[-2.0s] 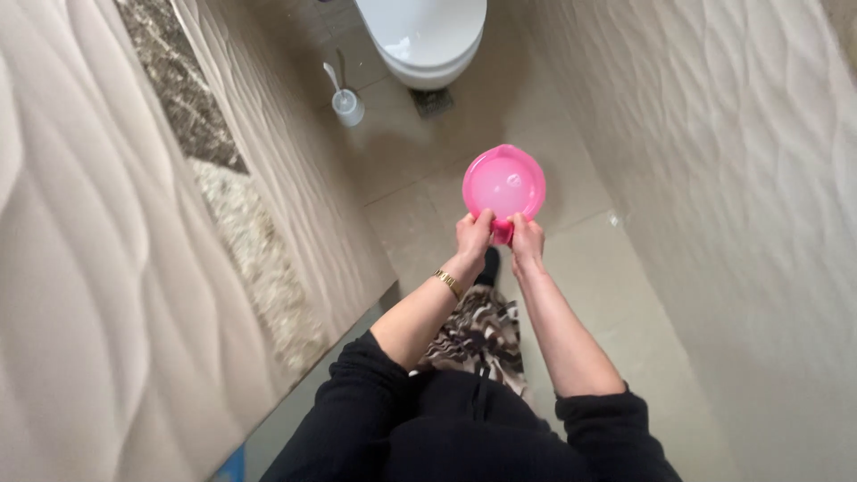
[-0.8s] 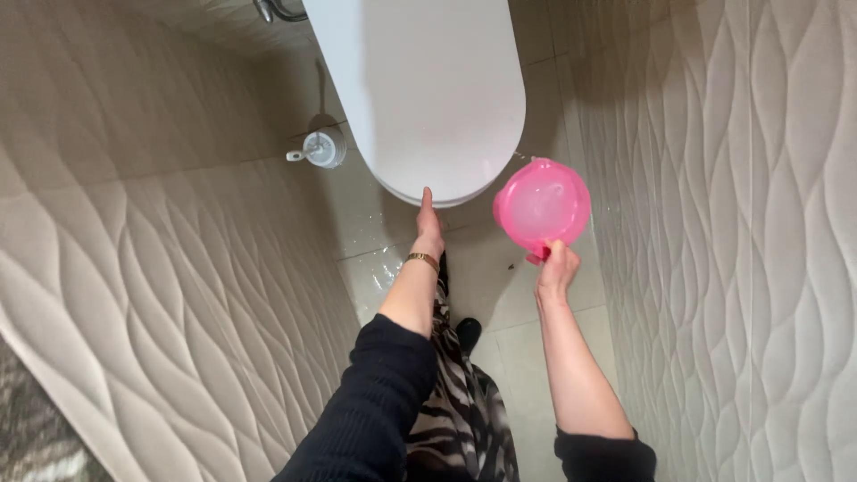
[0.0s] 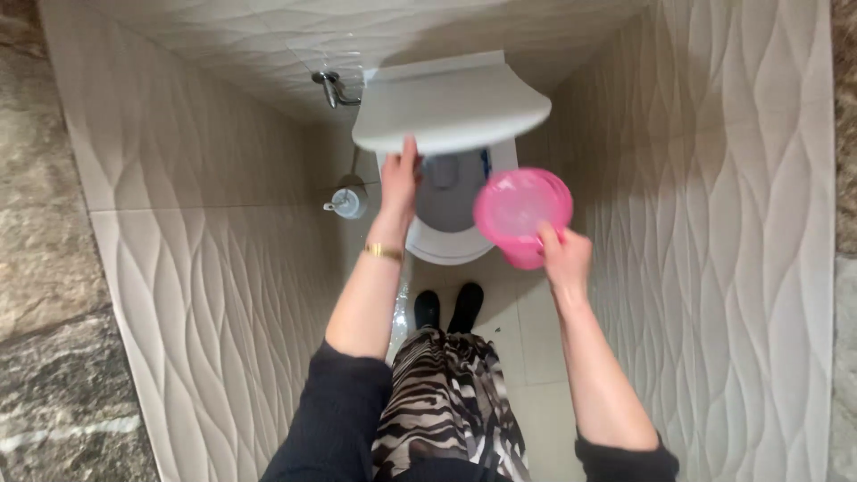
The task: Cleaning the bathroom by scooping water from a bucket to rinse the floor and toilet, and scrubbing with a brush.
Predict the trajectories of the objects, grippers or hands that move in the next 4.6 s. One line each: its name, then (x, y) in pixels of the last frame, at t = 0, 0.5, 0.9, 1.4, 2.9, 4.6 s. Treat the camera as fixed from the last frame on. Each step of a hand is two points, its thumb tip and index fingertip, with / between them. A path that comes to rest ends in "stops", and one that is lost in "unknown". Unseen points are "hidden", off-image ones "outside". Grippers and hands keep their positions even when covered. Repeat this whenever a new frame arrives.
pink plastic jug: (524, 214) (519, 107) (567, 219) (561, 252) (528, 107) (478, 153)
white toilet lid: (450, 107) (442, 39) (451, 135) (443, 164) outside hidden
white toilet seat: (445, 201) (445, 201) (445, 201) hidden outside hidden
left hand: (412, 145)/(413, 155) (382, 2)/(393, 40) (420, 185)/(411, 193) (439, 245)/(426, 254) outside unknown
right hand: (544, 230)/(542, 251) (540, 123)/(542, 154) (586, 244)/(569, 260) (582, 282)/(569, 291) (522, 117)/(530, 147) (481, 183)/(485, 201)

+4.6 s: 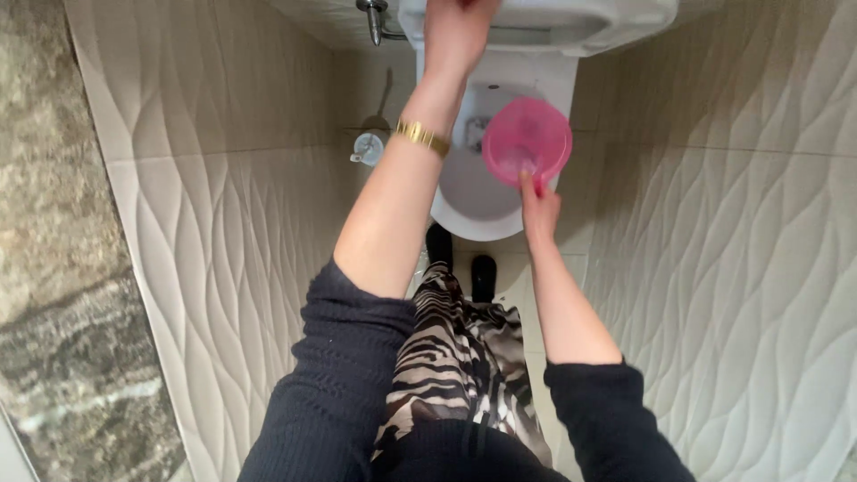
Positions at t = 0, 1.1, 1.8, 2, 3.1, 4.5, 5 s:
pink plastic jug: (528, 142) (500, 223) (531, 220) (537, 227) (613, 298) stops
white toilet brush: (360, 153) (360, 153) (360, 153) (360, 153) hidden (391, 191) (406, 181)
white toilet brush holder: (371, 147) (371, 147) (371, 147) (371, 147) (371, 147) (355, 136) (354, 101)
right hand: (523, 175)/(523, 193) (499, 257)/(497, 259) (460, 225)/(466, 230) (460, 222)/(468, 217) (382, 216)/(383, 220) (384, 215)/(375, 218) (400, 208)/(387, 209)

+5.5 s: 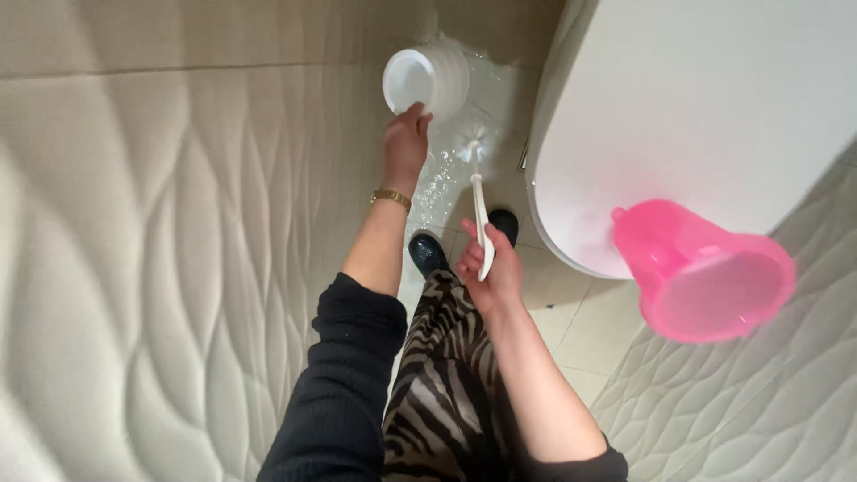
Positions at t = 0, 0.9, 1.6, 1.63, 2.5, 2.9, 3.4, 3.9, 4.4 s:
pink plastic jug: (699, 272) (699, 272) (619, 285) (617, 288) outside outside outside outside outside
white toilet brush: (478, 198) (568, 180) (622, 109) (622, 109) (622, 109) hidden hidden hidden hidden
white toilet brush holder: (423, 80) (550, 110) (579, 110) (579, 110) (579, 110) hidden hidden hidden hidden
left hand: (429, 112)/(422, 104) (516, 159)/(528, 137) (551, 259)/(551, 228) (549, 266)/(549, 237) (424, 426)/(419, 426) outside outside outside outside
right hand: (488, 227)/(466, 223) (601, 212)/(563, 193) (597, 254)/(554, 250) (583, 263)/(549, 263) (469, 389)/(470, 400) (395, 448)/(403, 457) outside outside outside

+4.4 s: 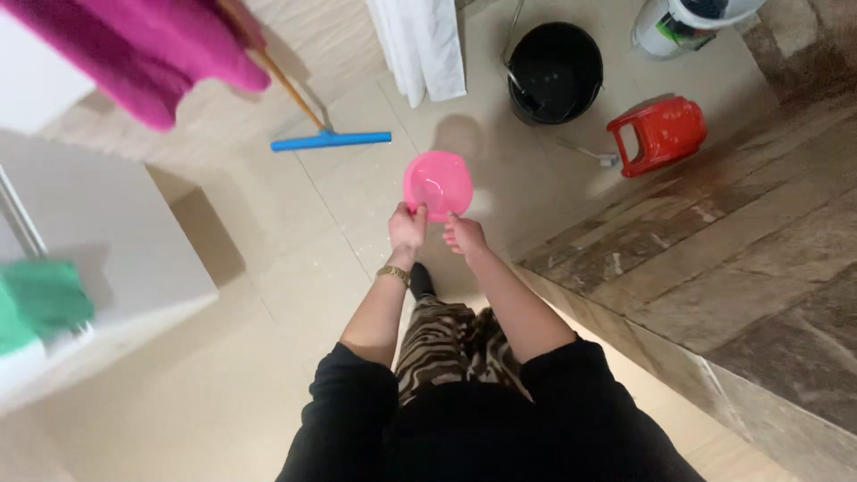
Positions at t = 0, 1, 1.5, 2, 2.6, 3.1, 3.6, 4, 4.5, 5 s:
pink plastic jug: (438, 186) (595, 19) (594, 34) (575, 30) (537, 71) (564, 81) (580, 51) (545, 62) (470, 120) (379, 195)
left hand: (424, 205)/(417, 214) (548, 60)/(535, 59) (527, 99)/(527, 92) (531, 68)/(523, 69) (522, 109)/(512, 103) (536, 107)/(526, 113) (533, 94)/(527, 105) (502, 112)/(500, 119) (450, 167)/(447, 170) (386, 238)/(387, 242)
right hand: (447, 211)/(445, 227) (564, 82)/(552, 96) (567, 72)/(551, 97) (500, 122)/(503, 117) (514, 114)/(503, 118) (531, 117)/(521, 120) (555, 95)/(545, 115) (521, 113)/(522, 128) (464, 173)/(466, 180) (398, 226)/(403, 236)

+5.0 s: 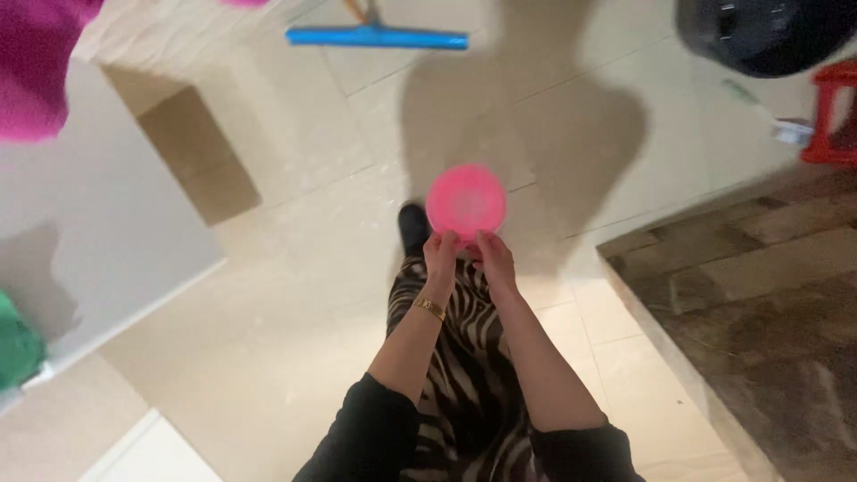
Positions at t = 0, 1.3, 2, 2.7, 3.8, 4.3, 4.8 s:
pink plastic jug: (466, 204) (322, 223) (429, 260) (560, 272) (635, 161) (739, 105) outside
left hand: (456, 235)/(457, 242) (316, 245)/(322, 251) (429, 238)/(428, 244) (536, 278)/(522, 285) (623, 171)/(591, 171) (727, 128)/(680, 134) (797, 13)/(767, 1)
right hand: (477, 228)/(479, 234) (333, 244)/(338, 249) (455, 244)/(451, 248) (552, 293)/(544, 300) (619, 187)/(607, 194) (728, 129)/(706, 136) (822, 13)/(778, 30)

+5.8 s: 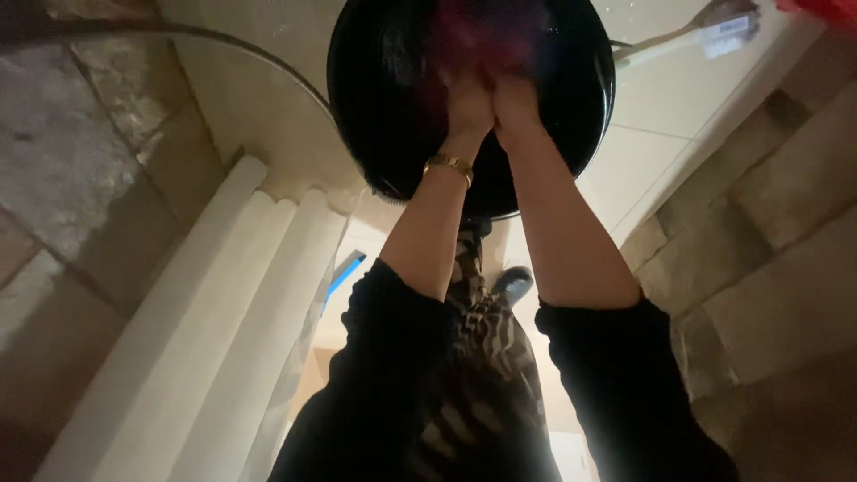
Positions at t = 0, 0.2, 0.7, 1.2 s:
pink plastic jug: (485, 37) (496, 31) (490, 163) (549, 357)
left hand: (480, 74)/(484, 73) (498, 86)/(482, 56) (474, 224)/(459, 193) (515, 380)/(515, 360)
right hand: (488, 69)/(484, 72) (516, 64)/(503, 66) (507, 213)/(512, 200) (547, 398)/(549, 391)

